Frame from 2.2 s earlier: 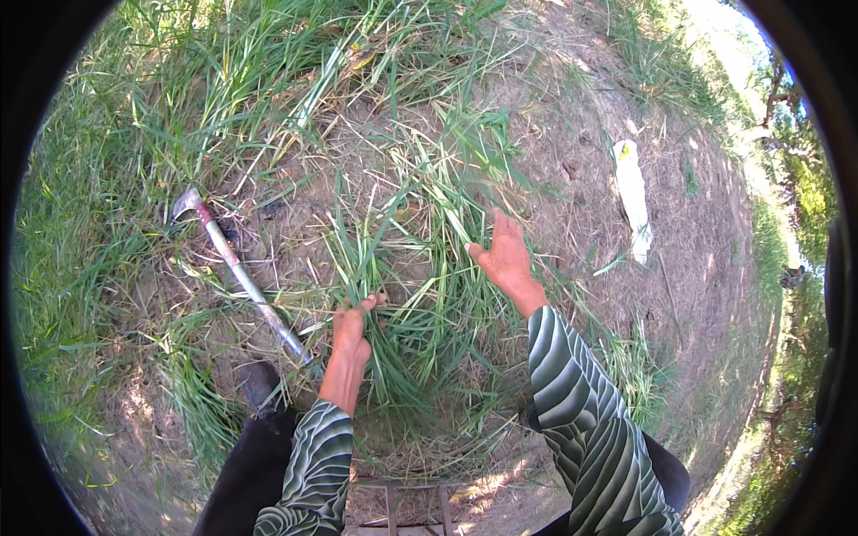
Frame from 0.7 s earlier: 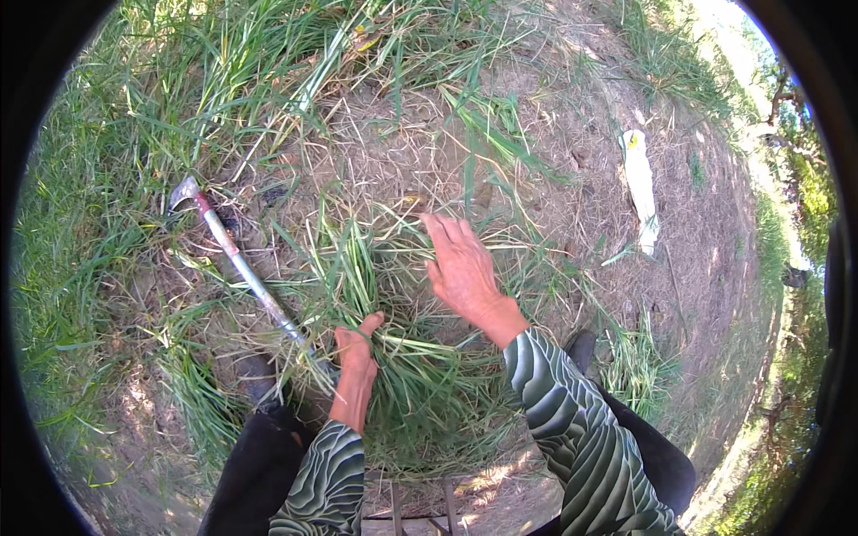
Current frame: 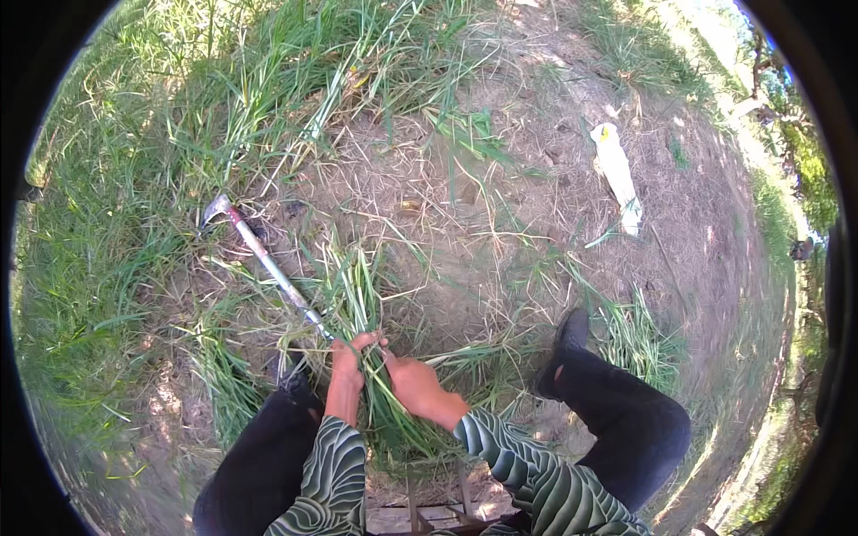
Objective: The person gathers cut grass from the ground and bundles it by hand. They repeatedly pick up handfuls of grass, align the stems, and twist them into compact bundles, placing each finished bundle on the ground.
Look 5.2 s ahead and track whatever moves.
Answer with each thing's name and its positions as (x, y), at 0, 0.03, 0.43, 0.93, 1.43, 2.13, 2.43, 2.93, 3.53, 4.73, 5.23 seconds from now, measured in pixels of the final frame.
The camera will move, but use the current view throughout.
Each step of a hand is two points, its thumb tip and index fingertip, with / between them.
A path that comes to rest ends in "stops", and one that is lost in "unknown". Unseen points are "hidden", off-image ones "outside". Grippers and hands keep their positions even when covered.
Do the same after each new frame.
large bundle of cut grass: (367, 351) (367, 354) (314, 392) (179, 479) hidden (178, 321) (165, 320) (167, 314) (161, 313) (146, 314) (134, 327)
small bunch of grass stalks: hidden hidden hidden (384, 411) (407, 350) (515, 324) (488, 343) (492, 333) (451, 341) (476, 349) (428, 306)
left hand: (373, 335)/(375, 330) (371, 338)/(372, 334) (311, 358)/(310, 356) (126, 447)/(129, 425) unknown
right hand: (389, 374)/(387, 355) (388, 377)/(385, 356) (396, 417)/(376, 379) (455, 397)/(432, 376) (511, 365)/(500, 346) (571, 366)/(548, 337) (579, 364)/(561, 350) (583, 353)/(568, 359) (546, 364)/(535, 365) (554, 361)/(535, 365) (510, 321)/(498, 322)

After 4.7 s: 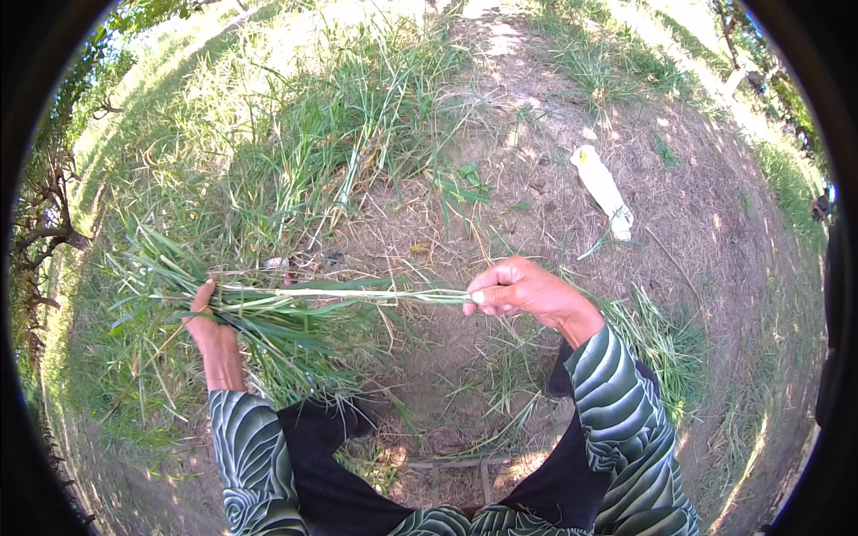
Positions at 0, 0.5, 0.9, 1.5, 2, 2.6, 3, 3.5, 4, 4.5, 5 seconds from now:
large bundle of cut grass: (231, 306) (226, 303) (214, 307) (211, 325) (229, 314) (242, 309) (221, 325) (277, 302) (372, 292) (355, 277) (346, 284)
small bunch of grass stalks: (422, 295) (413, 292) (414, 285) (418, 278) (470, 226) (539, 207) (572, 208) (514, 222) (451, 258) (454, 289) (443, 297)
left hand: (212, 281)/(210, 274) (207, 281)/(196, 279) (211, 294)/(196, 287) (198, 303)/(187, 299) (226, 292)/(212, 283) (234, 284)/(228, 283) (203, 297)/(201, 292) (283, 279)/(272, 273) (397, 314)/(394, 281) (380, 298)/(371, 276) (378, 298)/(366, 275)
right hand: (475, 300)/(469, 309) (470, 298)/(464, 301) (465, 286)/(465, 285) (466, 271)/(463, 280) (499, 222)/(486, 228) (586, 199)/(575, 197) (632, 203)/(622, 200) (530, 210)/(520, 207) (454, 251)/(439, 250) (459, 284)/(450, 297) (448, 296)/(448, 304)

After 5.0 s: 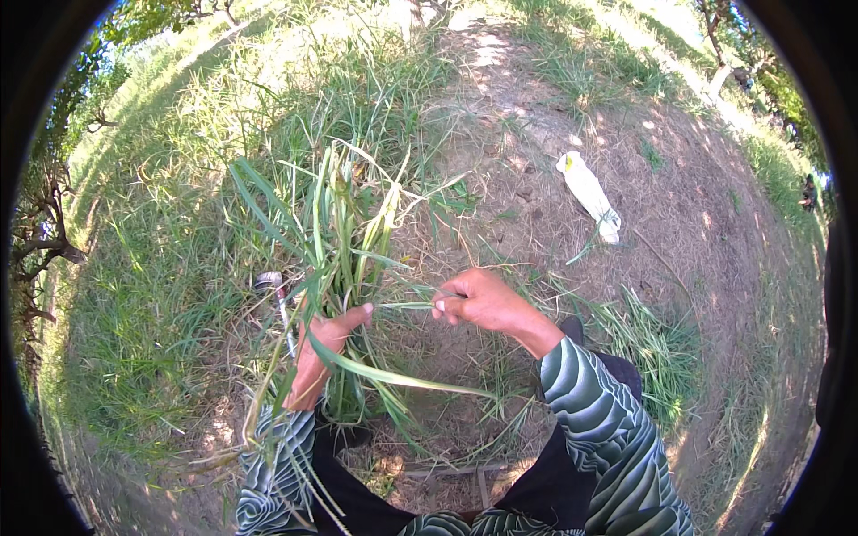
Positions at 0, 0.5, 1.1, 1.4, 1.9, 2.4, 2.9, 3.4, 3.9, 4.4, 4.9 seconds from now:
large bundle of cut grass: (338, 295) (342, 291) (368, 297) (342, 290) (348, 297) (378, 281) (376, 288) (348, 269) (304, 286) (208, 333) (233, 300)
small bunch of grass stalks: (432, 306) (430, 296) (438, 259) (504, 249) (432, 311) (437, 333) (525, 251) (604, 223) (595, 225) (639, 221) (560, 210)
left hand: (369, 308)/(356, 286) (372, 310)/(364, 296) (391, 309)/(390, 296) (369, 296)/(361, 281) (367, 290)/(355, 278) (393, 296)/(375, 278) (395, 297)/(380, 275) (347, 286)/(337, 254) (292, 305)/(288, 276) (211, 330)/(205, 323) (243, 289)/(236, 278)
right hand: (437, 304)/(437, 312) (427, 305)/(431, 299) (435, 254)/(419, 263) (527, 199)/(514, 207) (423, 328)/(422, 320) (412, 343)/(409, 313) (508, 252)/(499, 255) (634, 204)/(619, 204) (629, 201)/(619, 202) (681, 222)/(674, 218) (597, 188)/(582, 191)

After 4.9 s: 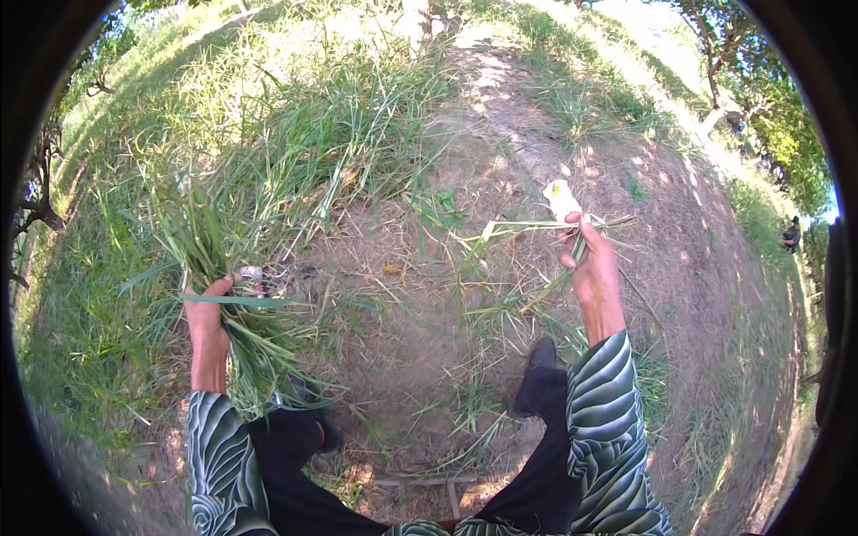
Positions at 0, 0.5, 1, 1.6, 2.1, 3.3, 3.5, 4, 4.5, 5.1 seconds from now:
large bundle of cut grass: (221, 288) (306, 287) (384, 302) (381, 295) (352, 294) (344, 294) (316, 291) (306, 290) (352, 290) (360, 298)
small bunch of grass stalks: (556, 234) (498, 250) (487, 254) (454, 275) (478, 256) (484, 263) (546, 241) (583, 242) (484, 273) (446, 285)
left hand: (233, 278)/(227, 266) (329, 294)/(319, 265) (402, 322)/(398, 291) (401, 315)/(390, 282) (379, 300)/(365, 275) (361, 298)/(355, 281) (338, 287)/(329, 274) (322, 290)/(316, 273) (371, 303)/(367, 277) (382, 310)/(375, 289)
right hand: (593, 218)/(578, 220) (523, 219)/(503, 231) (495, 227)/(475, 237) (426, 286)/(422, 294) (466, 258)/(453, 268) (476, 272)/(465, 267) (537, 242)/(525, 237) (583, 236)/(578, 229) (460, 272)/(446, 284) (422, 297)/(424, 293)

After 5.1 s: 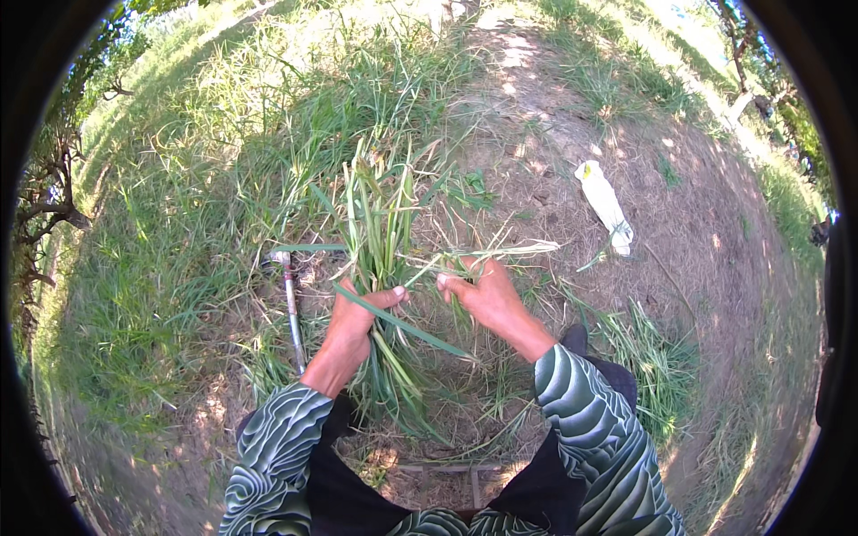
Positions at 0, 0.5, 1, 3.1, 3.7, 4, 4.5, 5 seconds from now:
large bundle of cut grass: (379, 281) (299, 276) (365, 280) (321, 272) (362, 281) (364, 303) (328, 296) (286, 298)
small bunch of grass stalks: (469, 268) (542, 248) (523, 246) (551, 242) (488, 291) (492, 269) (552, 238) (612, 216)
left hand: (402, 294)/(395, 273) (320, 264)/(318, 258) (384, 291)/(374, 275) (338, 270)/(338, 260) (387, 318)/(386, 288) (387, 360)/(388, 337) (340, 308)/(342, 293) (285, 271)/(294, 259)
right hand: (444, 280)/(446, 276) (536, 257)/(539, 250) (516, 244)/(509, 226) (536, 227)/(538, 238) (481, 275)/(456, 281) (503, 249)/(481, 245) (575, 209)/(552, 200) (598, 203)/(601, 201)

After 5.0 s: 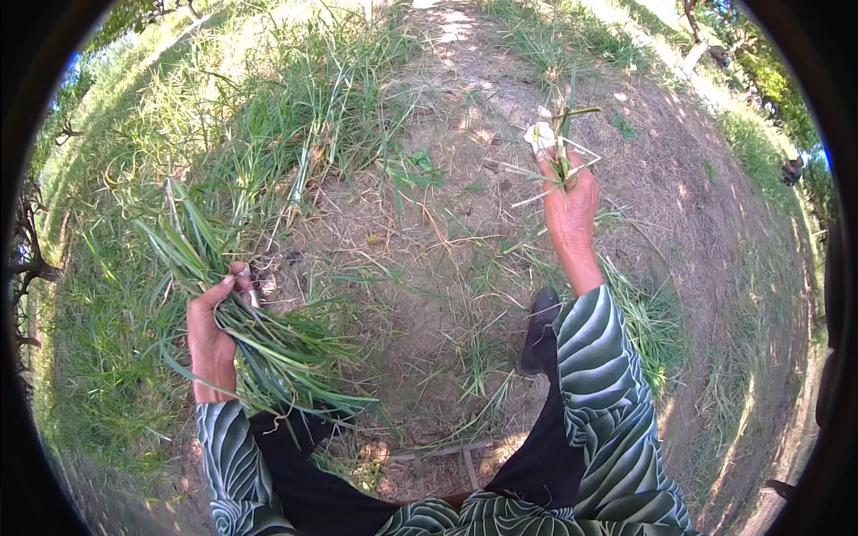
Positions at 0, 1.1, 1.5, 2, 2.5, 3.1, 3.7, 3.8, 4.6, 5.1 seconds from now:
large bundle of cut grass: (239, 308) (318, 278) (332, 276) (345, 273) (271, 282) (219, 299) (255, 288) (282, 277) (358, 279) (340, 282)
small bunch of grass stalks: (560, 172) (419, 260) (373, 297) (415, 269) (485, 218) (564, 192) (501, 200) (486, 209) (440, 235) (451, 226)
left hand: (233, 281)/(241, 268) (328, 263)/(328, 254) (343, 261)/(341, 257) (364, 266)/(362, 248) (281, 253)/(273, 252) (198, 263)/(192, 269) (266, 263)/(260, 260) (302, 269)/(296, 262) (385, 287)/(371, 267) (368, 282)/(361, 267)
right hand: (544, 160)/(547, 158) (391, 264)/(391, 279) (359, 318)/(357, 296) (380, 283)/(377, 268) (463, 202)/(466, 190) (549, 172)/(552, 164) (486, 189)/(486, 177) (464, 196)/(465, 189) (405, 233)/(410, 230) (426, 226)/(418, 230)

